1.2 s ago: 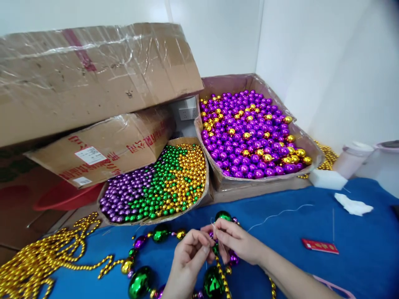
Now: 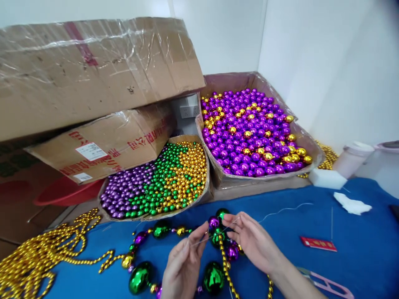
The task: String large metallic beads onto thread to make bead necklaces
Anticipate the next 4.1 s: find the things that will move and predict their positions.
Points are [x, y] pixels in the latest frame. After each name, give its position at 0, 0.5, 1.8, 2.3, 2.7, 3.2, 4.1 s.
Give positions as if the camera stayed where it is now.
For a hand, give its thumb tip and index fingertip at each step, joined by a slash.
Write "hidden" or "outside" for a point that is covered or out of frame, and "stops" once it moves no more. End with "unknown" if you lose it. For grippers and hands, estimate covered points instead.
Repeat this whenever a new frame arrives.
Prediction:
purple, green and gold bead necklace: [209, 262] [212, 263] [217, 264] [215, 266] [216, 270] [215, 266] [221, 269]
left hand: [189, 240]/[194, 261] [196, 235]/[197, 249] [208, 234]/[214, 245] [208, 233]/[214, 243] [211, 237]/[217, 246] [201, 231]/[203, 242] [222, 227]/[228, 225]
right hand: [241, 215]/[237, 224] [237, 221]/[245, 230] [220, 233]/[214, 236] [221, 243]/[214, 240] [217, 239]/[212, 245] [251, 212]/[248, 220] [227, 230]/[237, 245]

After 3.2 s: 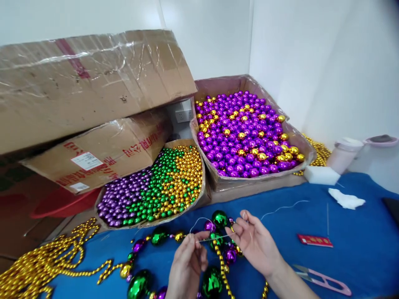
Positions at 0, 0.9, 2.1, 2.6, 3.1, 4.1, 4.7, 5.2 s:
purple, green and gold bead necklace: [211, 270] [215, 272] [238, 249] [241, 248] [238, 244] [239, 240] [235, 242] [234, 241]
pink thread snips: [323, 280] [323, 280] [286, 253] [250, 244] [283, 254] hidden hidden hidden
red lighter: [315, 241] [315, 241] [315, 241] [315, 241] [315, 241] [259, 235] [252, 237] [253, 237]
left hand: [196, 235]/[199, 247] [216, 230]/[222, 228] [234, 240]/[246, 226] [234, 248]/[250, 230] [232, 244]/[240, 221] [235, 242]/[241, 217] stops
right hand: [245, 213]/[242, 222] [220, 233]/[231, 247] [293, 250]/[284, 257] [254, 243]/[254, 254] [292, 252]/[283, 242] [257, 242]/[257, 235] [250, 239]/[256, 234] [253, 245]/[255, 227]

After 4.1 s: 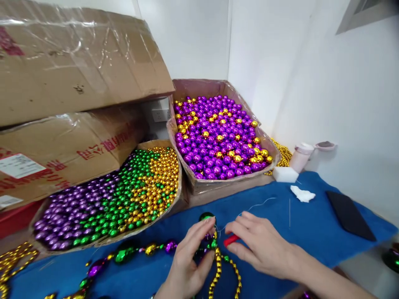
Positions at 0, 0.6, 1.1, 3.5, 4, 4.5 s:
red lighter: [232, 239] [226, 242] [227, 241] [264, 250] stops
long white thread: [257, 205] [257, 205] [257, 205] [257, 205] [257, 205] [190, 217]
left hand: [209, 250]/[214, 223] [209, 252]/[214, 223] [208, 252]/[214, 223] outside/[208, 298] unknown
right hand: [229, 246]/[230, 239] [224, 244]/[229, 238] [226, 249]/[229, 231] unknown

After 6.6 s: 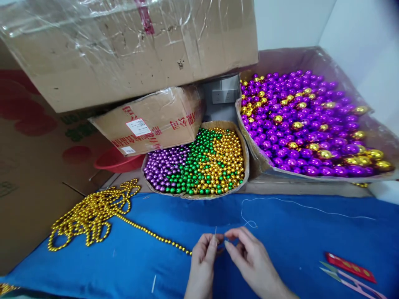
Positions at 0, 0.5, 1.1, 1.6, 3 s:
long white thread: [274, 199] [274, 198] [282, 210] [281, 209] [276, 209]
left hand: [217, 236]/[222, 242] [222, 239]/[220, 249] [206, 234]/[210, 235] [204, 235]/[205, 245] [206, 229]/[204, 241]
right hand: [225, 245]/[222, 240] [227, 234]/[228, 244] [217, 246]/[209, 251] [211, 231]/[213, 239] [218, 215]/[213, 220]

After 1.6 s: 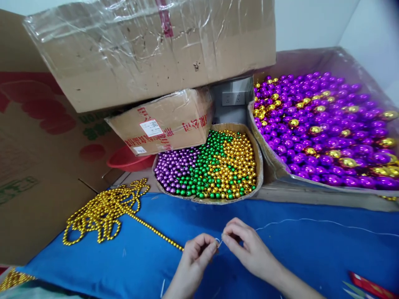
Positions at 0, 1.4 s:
right hand: [225, 237]/[226, 246] [233, 221]/[227, 226]

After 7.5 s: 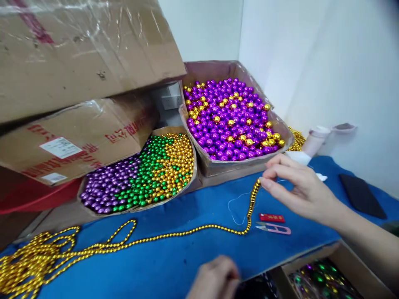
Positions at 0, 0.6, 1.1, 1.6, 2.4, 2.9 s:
long gold bead strand: [44, 253] [26, 262] [28, 267] [29, 274] [14, 292] [9, 292]
long white thread: [232, 202] [236, 199] [249, 193] [248, 206] [248, 211] [247, 210]
left hand: [235, 280]/[238, 282] [247, 244]/[245, 229] unknown
right hand: [264, 183]/[266, 188] [264, 199]/[261, 201] [235, 236]/[237, 244] [229, 257]/[230, 265] [227, 266]/[229, 269] [226, 263]/[229, 268]

